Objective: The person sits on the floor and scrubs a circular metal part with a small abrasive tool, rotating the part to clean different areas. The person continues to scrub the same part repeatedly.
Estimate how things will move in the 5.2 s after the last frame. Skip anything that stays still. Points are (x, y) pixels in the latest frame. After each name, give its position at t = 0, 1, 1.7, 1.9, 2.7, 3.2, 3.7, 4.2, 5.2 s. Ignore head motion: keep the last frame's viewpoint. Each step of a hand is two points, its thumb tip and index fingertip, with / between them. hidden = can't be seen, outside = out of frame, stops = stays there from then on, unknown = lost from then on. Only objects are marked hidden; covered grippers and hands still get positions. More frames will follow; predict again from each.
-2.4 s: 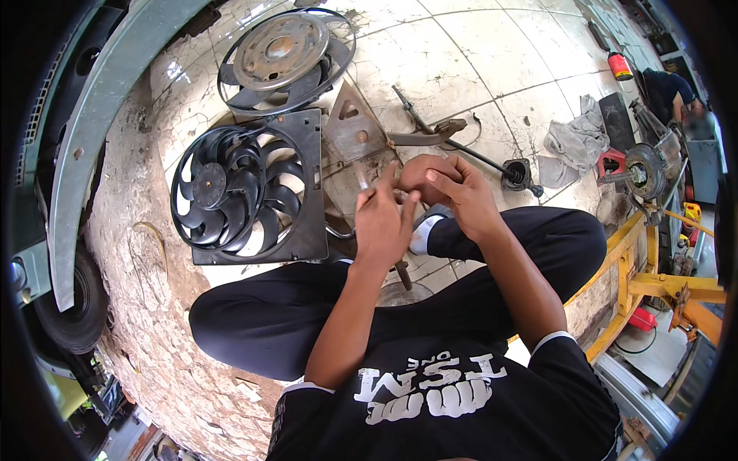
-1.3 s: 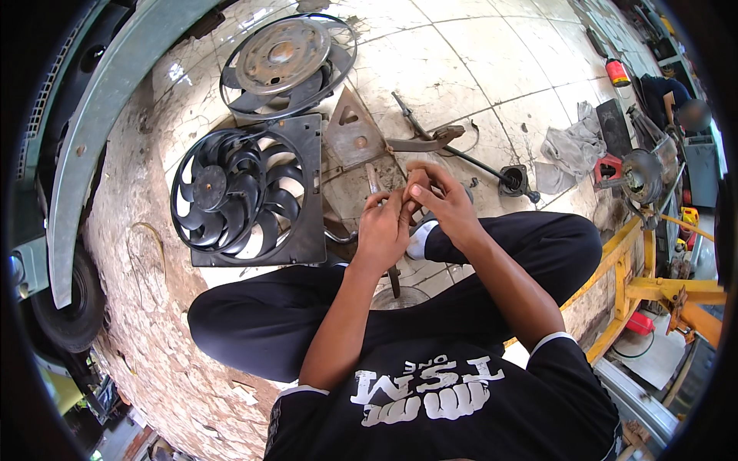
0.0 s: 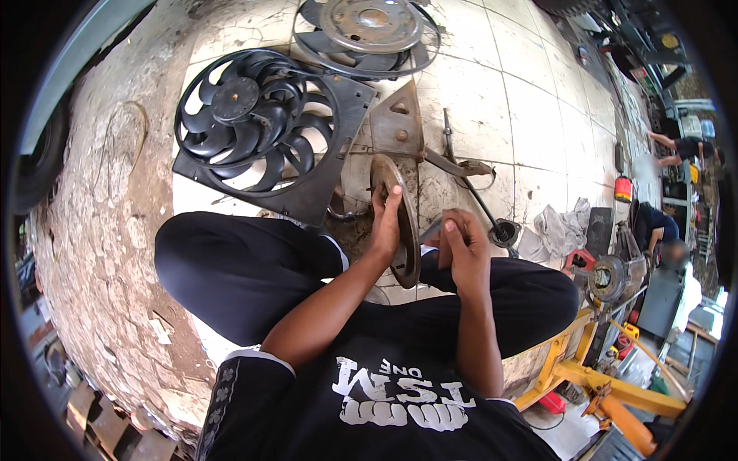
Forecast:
brown piece of sandpaper: (454, 234) (432, 237) (433, 230) (427, 240) (425, 245) (425, 228) (428, 245) (427, 254) (421, 244)
left hand: (391, 186)/(381, 185) (387, 193)/(384, 189) (410, 191)/(389, 174) (406, 192)/(389, 176) (396, 190)/(385, 181) (397, 193)/(385, 183) (400, 191)/(387, 183) (405, 196)/(383, 185) (391, 185)/(382, 181)
right hand: (448, 221)/(442, 216) (415, 238)/(424, 229) (428, 218)/(429, 214) (421, 231)/(424, 227) (413, 230)/(417, 234) (413, 217)/(418, 221) (424, 233)/(427, 237) (415, 242)/(419, 245) (409, 232)/(421, 243)

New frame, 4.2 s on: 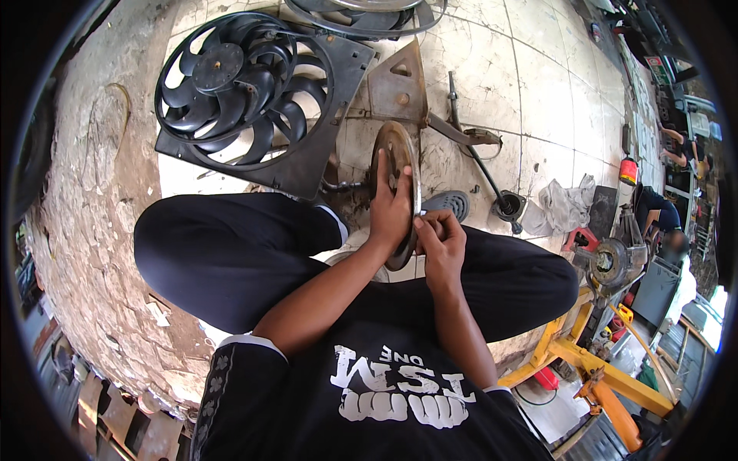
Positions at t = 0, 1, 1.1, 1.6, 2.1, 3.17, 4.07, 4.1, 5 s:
brown piece of sandpaper: (430, 232) (425, 221) (421, 203) (420, 210) (424, 202) (414, 222) (413, 207) (414, 207) (420, 214)
left hand: (407, 167)/(383, 153) (392, 154)/(381, 148) (390, 153)/(381, 148) (383, 151)/(382, 150) (391, 153)/(383, 149) (378, 152)/(381, 149) (376, 149)/(383, 152) (376, 149)/(383, 152) (382, 154)/(383, 159)
right hand: (418, 219)/(422, 222) (411, 207)/(424, 220) (409, 194)/(421, 207) (403, 200)/(416, 216) (408, 192)/(423, 212) (399, 210)/(414, 228) (396, 198)/(412, 218) (397, 200)/(412, 219) (404, 205)/(418, 226)

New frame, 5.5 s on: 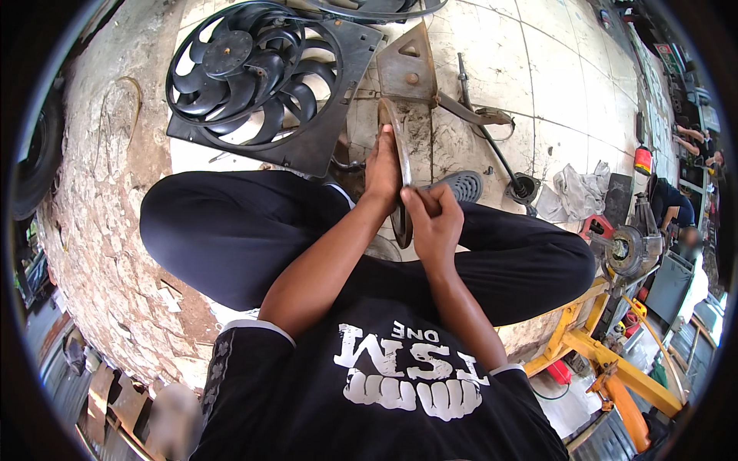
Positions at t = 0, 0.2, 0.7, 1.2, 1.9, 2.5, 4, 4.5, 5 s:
round rusty metal plate: (400, 173) (399, 171) (402, 181) (395, 180) (408, 185) stops
brown piece of sandpaper: (426, 202) (424, 203) (429, 183) (419, 173) (441, 172) (445, 198) (503, 202) (501, 211) (492, 190)
left hand: (382, 127)/(398, 135) (378, 127)/(395, 139) (399, 142)/(395, 140) (385, 141)/(391, 146) (408, 148)/(397, 143) (415, 160)/(403, 146) (420, 155)/(411, 145) stops
right hand: (408, 189)/(424, 206) (407, 189)/(418, 196) (413, 168)/(419, 168) (402, 167)/(406, 167) (422, 166)/(429, 172) (428, 186)/(433, 195) (518, 196)/(489, 168) (537, 197)/(484, 162) (510, 190)/(497, 158)

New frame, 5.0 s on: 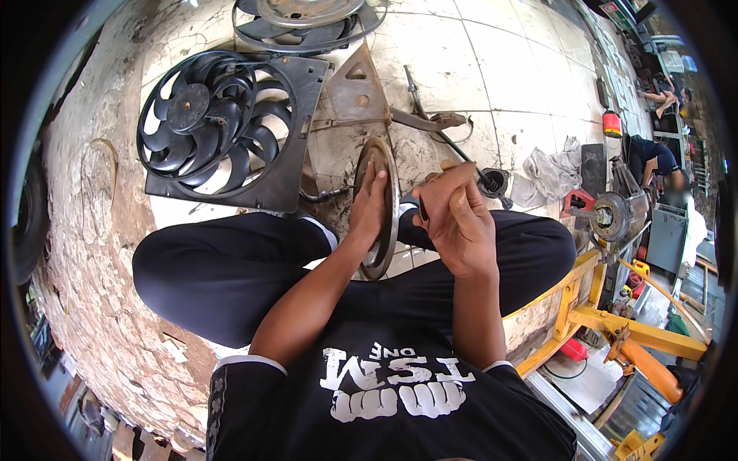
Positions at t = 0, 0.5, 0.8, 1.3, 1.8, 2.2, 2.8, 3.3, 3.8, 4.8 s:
brown piece of sandpaper: (444, 194) (448, 191) (459, 197) (462, 195) (450, 205) (459, 204) (419, 215) (420, 214) (414, 194) (409, 211)
right hand: (461, 190)/(443, 162) (450, 190)/(441, 169) (469, 189)/(432, 164) (493, 179)/(425, 158) (465, 187)/(442, 173) (448, 195)/(444, 198) (399, 215)/(404, 215) (396, 212)/(400, 213) (391, 197)/(396, 200) (385, 209)/(389, 211)

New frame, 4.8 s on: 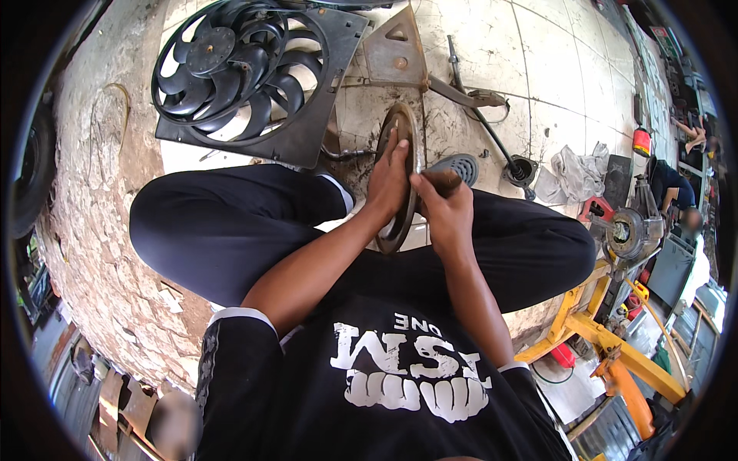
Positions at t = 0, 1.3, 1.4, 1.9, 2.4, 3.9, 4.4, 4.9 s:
round rusty metal plate: (400, 180) (398, 177) (397, 178) (397, 179) (401, 180) (382, 173) (385, 177) (389, 182)
brown piece of sandpaper: (438, 183) (438, 164) (439, 167) (436, 191) (440, 203) (417, 168) (417, 144) (426, 156)
left hand: (402, 142)/(393, 131) (399, 138)/(393, 133) (399, 139)/(394, 131) (400, 140)/(394, 132) (404, 140)/(396, 135) (392, 107)/(398, 116) (400, 119)/(397, 127) (404, 122)/(403, 132)
right hand: (414, 178)/(417, 180) (412, 165)/(416, 170) (412, 168)/(415, 174) (413, 182)/(416, 187) (412, 195)/(417, 199) (394, 172)/(399, 174) (391, 151)/(400, 153) (399, 153)/(405, 155)

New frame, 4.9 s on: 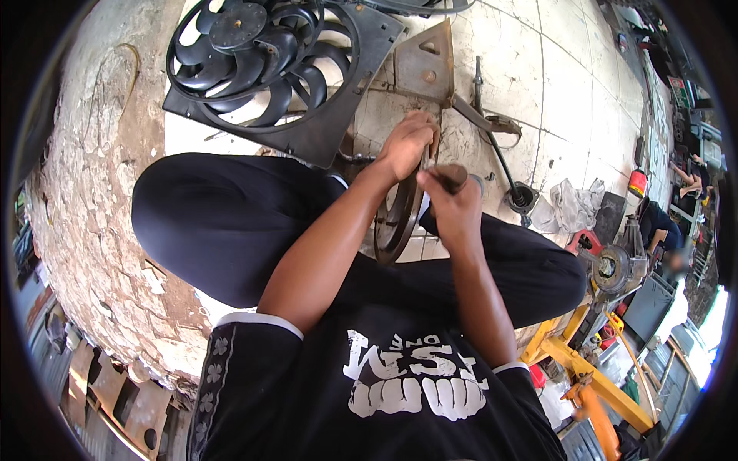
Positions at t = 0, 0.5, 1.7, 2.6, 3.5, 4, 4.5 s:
brown piece of sandpaper: (446, 177) (444, 168) (438, 192) (446, 174) (454, 169) (453, 148) (448, 167)
left hand: (429, 139)/(425, 149) (424, 137)/(424, 149) (421, 141)/(424, 152) (425, 140)/(427, 153) (431, 139)/(433, 147) (427, 130)/(445, 118) (427, 127)/(420, 92)
right hand: (422, 171)/(426, 173) (420, 166)/(422, 168) (414, 187)/(419, 186) (423, 177)/(426, 178) (429, 167)/(433, 166) (431, 150)/(434, 150) (428, 163)/(432, 162)

